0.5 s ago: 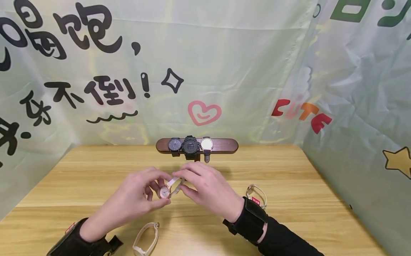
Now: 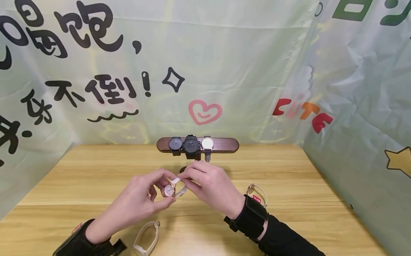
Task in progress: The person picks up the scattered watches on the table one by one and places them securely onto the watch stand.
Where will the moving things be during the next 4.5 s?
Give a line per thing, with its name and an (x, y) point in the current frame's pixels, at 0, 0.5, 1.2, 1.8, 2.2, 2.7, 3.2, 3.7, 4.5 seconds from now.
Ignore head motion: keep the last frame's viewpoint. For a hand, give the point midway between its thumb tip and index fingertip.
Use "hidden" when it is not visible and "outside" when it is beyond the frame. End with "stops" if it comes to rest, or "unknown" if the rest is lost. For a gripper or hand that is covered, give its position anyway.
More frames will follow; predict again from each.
rose-gold watch with pale pink strap: (173, 188) (175, 185) (179, 182) (179, 183) (178, 181) (177, 179) (174, 178) (172, 181) (171, 187)
left hand: (179, 193) (181, 190) (181, 188) (181, 190) (179, 188) (176, 184) (169, 179) (169, 178) (172, 182)
right hand: (183, 180) (186, 177) (188, 172) (186, 175) (183, 175) (184, 177) (185, 183) (181, 191) (175, 188)

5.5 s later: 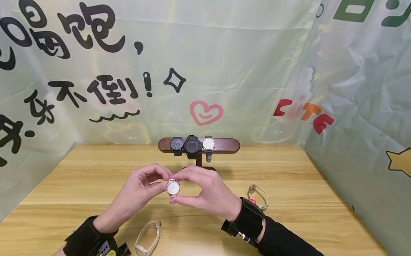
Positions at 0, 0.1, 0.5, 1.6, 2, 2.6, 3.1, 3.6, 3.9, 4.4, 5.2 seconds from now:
rose-gold watch with pale pink strap: (173, 188) (173, 188) (176, 183) (205, 155) (219, 145) (236, 136) (247, 134) (248, 136) (246, 138) (239, 142) (235, 144)
left hand: (173, 184) (173, 183) (171, 179) (160, 160) (157, 158) (160, 147) (164, 147) stops
right hand: (174, 193) (174, 192) (177, 188) (207, 159) (221, 149) (240, 137) (249, 135) (251, 138) (248, 139) (242, 143) (238, 146)

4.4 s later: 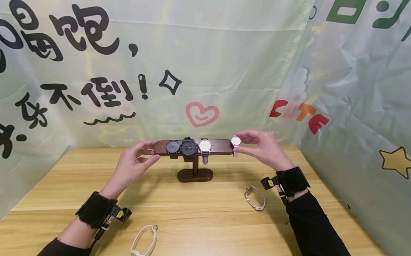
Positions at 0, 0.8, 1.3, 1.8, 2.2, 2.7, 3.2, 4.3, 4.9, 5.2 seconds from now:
rose-gold watch with pale pink strap: (236, 143) (231, 145) (228, 146) (224, 146) (221, 147) (217, 147) stops
right hand: (238, 144) (234, 147) (231, 148) (227, 148) (224, 149) (220, 149) (218, 149) (220, 148) (238, 148) (245, 160)

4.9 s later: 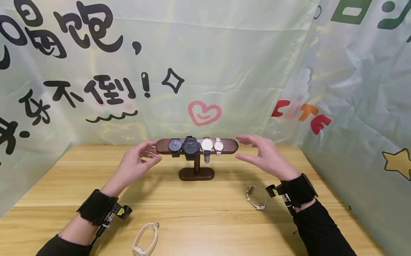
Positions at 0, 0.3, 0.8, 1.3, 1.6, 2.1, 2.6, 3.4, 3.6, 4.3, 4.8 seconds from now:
rose-gold watch with cream strap: (256, 198) (256, 198) (256, 198) (256, 198) (256, 197) (247, 196) (236, 192) (220, 182) (218, 183) (207, 185) (200, 184)
left hand: (162, 151) (162, 157) (170, 167) (175, 173) (175, 174) (177, 175) (178, 176) (182, 180) (184, 181) (196, 184) (203, 187)
right hand: (240, 148) (247, 160) (255, 184) (260, 192) (260, 193) (251, 191) (239, 184) (225, 179) (223, 180) (214, 180) (208, 181)

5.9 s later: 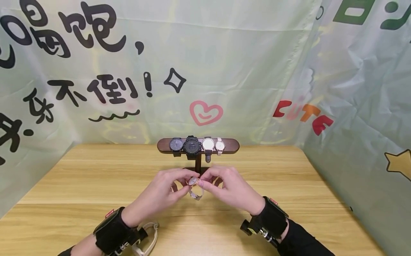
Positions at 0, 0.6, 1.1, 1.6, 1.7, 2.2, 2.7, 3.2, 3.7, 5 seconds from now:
rose-gold watch with cream strap: (195, 186) (194, 184) (194, 179) (194, 175) (194, 175) (193, 177) (192, 178) (184, 172) (151, 158) (156, 144)
left hand: (199, 184) (195, 181) (194, 178) (198, 179) (198, 178) (198, 179) (197, 180) (188, 174) (157, 159) (160, 145)
right hand: (201, 186) (200, 192) (199, 190) (200, 187) (199, 187) (197, 188) (197, 189) (204, 179) (231, 153) (239, 147)

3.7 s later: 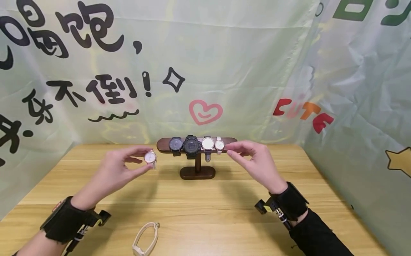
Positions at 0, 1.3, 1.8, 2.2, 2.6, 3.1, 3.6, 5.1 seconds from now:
rose-gold watch with cream strap: (150, 158) (155, 144) (158, 144) (160, 144) stops
left hand: (156, 159) (159, 145) (162, 145) (163, 145) (164, 145) (168, 147) (168, 147) (161, 149)
right hand: (231, 152) (239, 146) stops

